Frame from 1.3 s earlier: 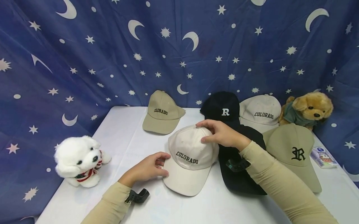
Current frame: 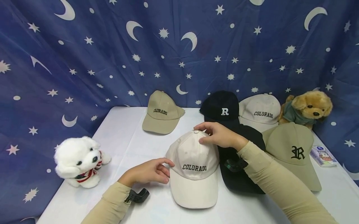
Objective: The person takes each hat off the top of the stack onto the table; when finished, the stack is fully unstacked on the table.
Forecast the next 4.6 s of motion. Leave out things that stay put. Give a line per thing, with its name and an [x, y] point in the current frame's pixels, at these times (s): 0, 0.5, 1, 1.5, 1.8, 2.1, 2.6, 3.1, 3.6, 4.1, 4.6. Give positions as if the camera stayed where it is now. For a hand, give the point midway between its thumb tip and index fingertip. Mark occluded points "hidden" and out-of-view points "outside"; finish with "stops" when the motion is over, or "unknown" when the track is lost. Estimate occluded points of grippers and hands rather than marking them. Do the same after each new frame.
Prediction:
khaki COLORADO cap: [162, 113] [162, 113] [162, 113] [162, 113] [162, 113] [162, 113] [162, 112] [162, 112] [167, 113] [175, 114] [180, 113]
left hand: [170, 174] [170, 170] [171, 167] [162, 142] [155, 127] [149, 120] [148, 120] [150, 121] [155, 123] [164, 124] [168, 124]
right hand: [196, 136] [195, 132] [199, 131] [201, 131] [202, 131] [202, 131] [202, 133] stops

